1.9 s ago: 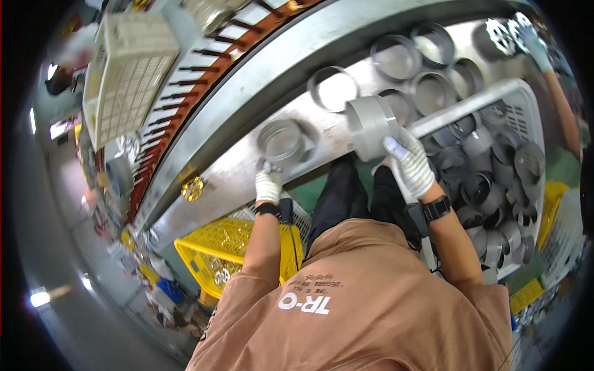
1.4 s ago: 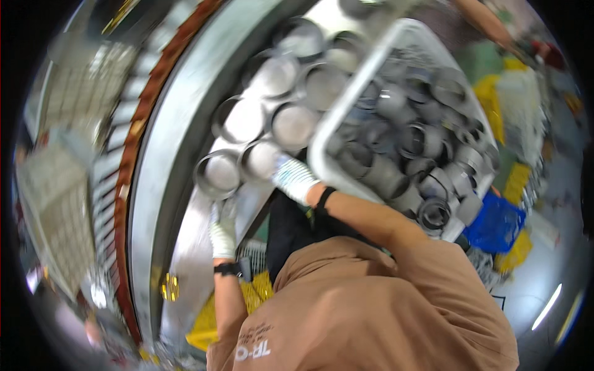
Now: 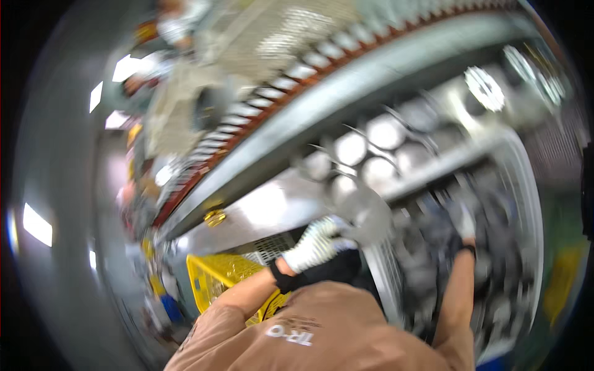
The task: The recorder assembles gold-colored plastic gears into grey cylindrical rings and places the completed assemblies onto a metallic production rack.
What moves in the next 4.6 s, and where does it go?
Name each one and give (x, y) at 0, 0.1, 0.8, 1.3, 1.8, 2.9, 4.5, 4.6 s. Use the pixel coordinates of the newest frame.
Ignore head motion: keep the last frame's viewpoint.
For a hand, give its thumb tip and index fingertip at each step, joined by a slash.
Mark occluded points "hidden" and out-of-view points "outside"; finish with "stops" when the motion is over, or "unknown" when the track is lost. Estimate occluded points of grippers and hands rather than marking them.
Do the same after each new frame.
grey cylindrical ring: (362, 215) (334, 208) (249, 202) (247, 199) (247, 199) (246, 199) (166, 133) (178, 118)
grey cylindrical ring: hidden hidden (308, 207) (307, 169) (279, 182) stops
gold plastic gear: (215, 217) (215, 217) (215, 217) (215, 217) (217, 212) (265, 196) (183, 109) (189, 104)
left hand: (342, 247)/(337, 235) (329, 238)/(323, 228) (250, 219)/(253, 215) (228, 237)/(223, 235) (207, 222)/(212, 219) (245, 209)/(247, 203) (178, 246)/(170, 243) (203, 271)/(198, 269)
right hand: (441, 197)/(441, 190) (445, 190)/(447, 189) (307, 189)/(304, 190) (292, 156)/(298, 155) (242, 222)/(250, 220) (239, 197)/(234, 189) (179, 161)/(177, 153) (197, 140)/(204, 132)

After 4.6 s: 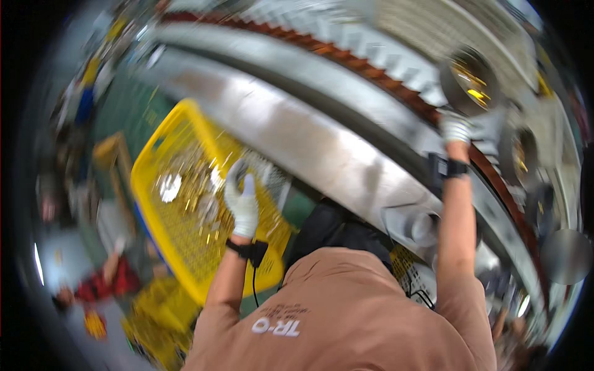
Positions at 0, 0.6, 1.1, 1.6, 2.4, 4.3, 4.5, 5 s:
grey cylindrical ring: (469, 82) (519, 99) hidden hidden hidden hidden hidden hidden
grey cylindrical ring: (423, 228) (423, 228) (423, 228) (423, 228) (423, 228) (423, 228) (423, 228) (430, 250)
bunch of gold plastic gears: hidden (242, 218) (242, 218) (235, 216) (200, 227) (358, 173) stops
gold plastic gear: hidden hidden hidden hidden hidden (415, 230) (438, 263) (425, 250)
left hand: (252, 176)/(245, 161) (226, 214)/(214, 215) (256, 230)/(253, 234) (241, 240)/(259, 237) (216, 248)/(221, 237) (364, 242)/(366, 239) (402, 259)/(403, 244) (419, 256)/(415, 236)
right hand: (448, 112)/(450, 114) (486, 112)/(489, 112) (193, 160)/(203, 150) (208, 190)/(217, 179) (198, 214)/(202, 207) (425, 232)/(431, 221) (443, 258)/(443, 250) (436, 248)/(439, 241)

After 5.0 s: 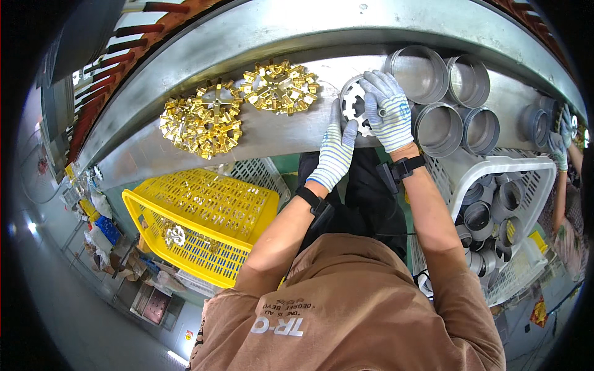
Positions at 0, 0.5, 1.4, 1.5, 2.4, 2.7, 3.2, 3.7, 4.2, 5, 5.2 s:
grey cylindrical ring: (418, 75) (418, 75) (418, 75) (418, 75) (418, 75) (418, 75) (418, 75) (418, 75) (418, 75) (461, 80) (462, 79)
grey cylindrical ring: (364, 104) (370, 102) (520, 73) hidden hidden hidden hidden hidden hidden hidden hidden
gold plastic gear: (364, 107) (365, 104) (501, 64) hidden hidden hidden hidden hidden hidden hidden hidden
gold plastic gear: (280, 87) (280, 87) (280, 87) (280, 87) (269, 96) (214, 107) (212, 112) (293, 98) (467, 98) (502, 85) (487, 80)
left hand: (360, 123)/(339, 101) (356, 118)/(339, 97) (470, 151)/(516, 107) (467, 146)/(506, 102) (257, 100)/(244, 103) (221, 103)/(204, 93) (190, 84)/(196, 89) (261, 77)/(286, 72) (427, 84)/(429, 83) (442, 85)/(421, 71) (447, 86)/(424, 69)
right hand: (368, 95)/(365, 81) (369, 95)/(364, 81) (491, 107)/(493, 90) unknown

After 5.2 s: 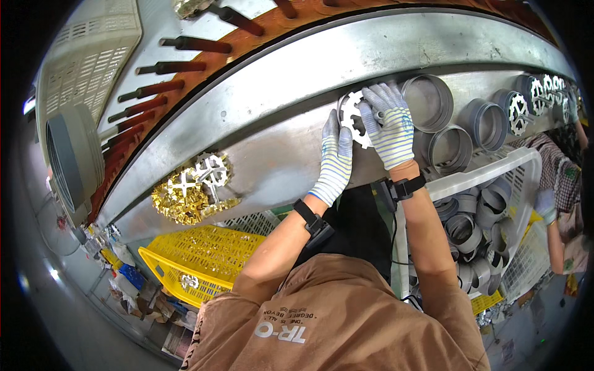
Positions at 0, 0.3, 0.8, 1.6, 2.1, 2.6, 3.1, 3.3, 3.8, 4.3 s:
grey cylindrical ring: (361, 113) (363, 112) (369, 124) hidden hidden hidden hidden hidden hidden hidden
gold plastic gear: (362, 118) (363, 115) (371, 125) (467, 37) hidden hidden hidden hidden hidden hidden
grey ring with gold gear: (511, 112) (511, 112) (511, 112) (511, 112) (511, 112) (512, 112) hidden outside (182, 14) (182, 14)
grey ring with gold gear: hidden hidden hidden hidden (574, 127) (574, 127) (574, 127) (557, 110) (529, 90) hidden
left hand: (349, 127)/(334, 111) (351, 126)/(335, 109) (357, 137)/(332, 108) (347, 181)/(344, 144) (361, 188)/(360, 155) (331, 189)/(333, 164) (344, 192)/(346, 167) (317, 194)/(315, 170) (311, 194)/(310, 175) (326, 187)/(327, 169)
right hand: (364, 106)/(367, 92) (366, 105)/(368, 92) (368, 120)/(372, 105) unknown

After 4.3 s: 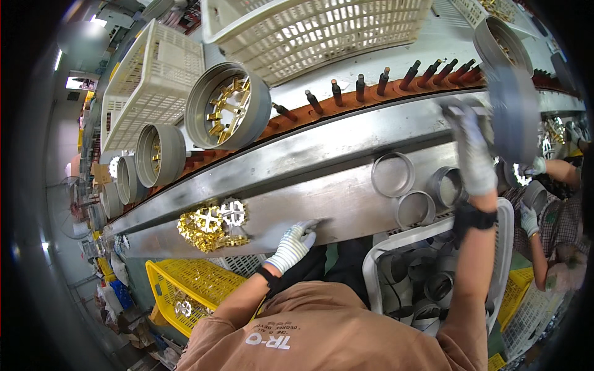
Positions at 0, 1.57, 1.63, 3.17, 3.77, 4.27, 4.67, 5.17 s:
grey ring with gold gear: (513, 116) (342, 54) (342, 54) hidden hidden hidden hidden hidden
grey ring with gold gear: hidden (529, 108) (487, 62) hidden hidden hidden hidden hidden
grey cylindrical ring: hidden hidden hidden hidden hidden hidden (546, 236) (467, 148)
blue-grey cylindrical ring: hidden hidden hidden hidden hidden hidden (517, 261) (530, 235)
left hand: (312, 235)/(315, 223) (333, 241)/(337, 233) (336, 242)/(340, 233) (379, 183)/(359, 157) (459, 142)/(449, 140) (491, 249)/(492, 240) (501, 241)/(502, 216) (420, 147)/(416, 149)
right hand: (467, 114)/(452, 103) (490, 117)/(488, 110) (467, 95)/(467, 85) (518, 205)/(523, 195) (477, 299)/(487, 301) (483, 281)/(481, 288) (505, 255)/(504, 251) (522, 246)/(522, 244)

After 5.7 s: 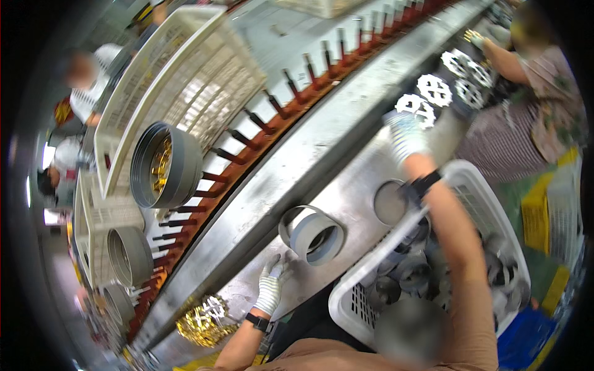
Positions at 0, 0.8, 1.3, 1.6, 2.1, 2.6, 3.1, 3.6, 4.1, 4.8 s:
grey cylindrical ring: (299, 225) (299, 225) (299, 225) (299, 225) (299, 225) (318, 194) (332, 171) (302, 211) (409, 108) (409, 108)
blue-grey cylindrical ring: (317, 238) (317, 238) (317, 238) (317, 238) (317, 238) (317, 238) (349, 189) (373, 136) stops
grey ring with gold gear: (413, 115) (202, 112) (158, 187) (158, 187) (158, 187) hidden hidden hidden hidden hidden
grey ring with gold gear: (433, 93) (433, 93) (440, 81) (425, 96) (193, 107) (148, 180) hidden hidden hidden hidden
grey cylindrical ring: hidden hidden hidden hidden hidden hidden hidden (485, 307) (469, 256) (359, 167)
left hand: (275, 267)/(273, 258) (278, 277)/(283, 270) (279, 308)/(279, 299) (287, 312)/(284, 302) (273, 303)/(278, 295) (258, 308)/(267, 299) (319, 185)/(310, 169) (289, 215)/(289, 216) (342, 173)/(333, 162) (315, 202)/(310, 185)
right hand: (382, 136)/(383, 135) (241, 145)/(246, 145) (438, 69)/(442, 63) (429, 92)/(431, 92) (230, 151)/(219, 138) (212, 210)/(212, 195) (454, 345)/(461, 337) (471, 313)/(473, 308) (430, 293)/(445, 277) (331, 182)/(332, 177)

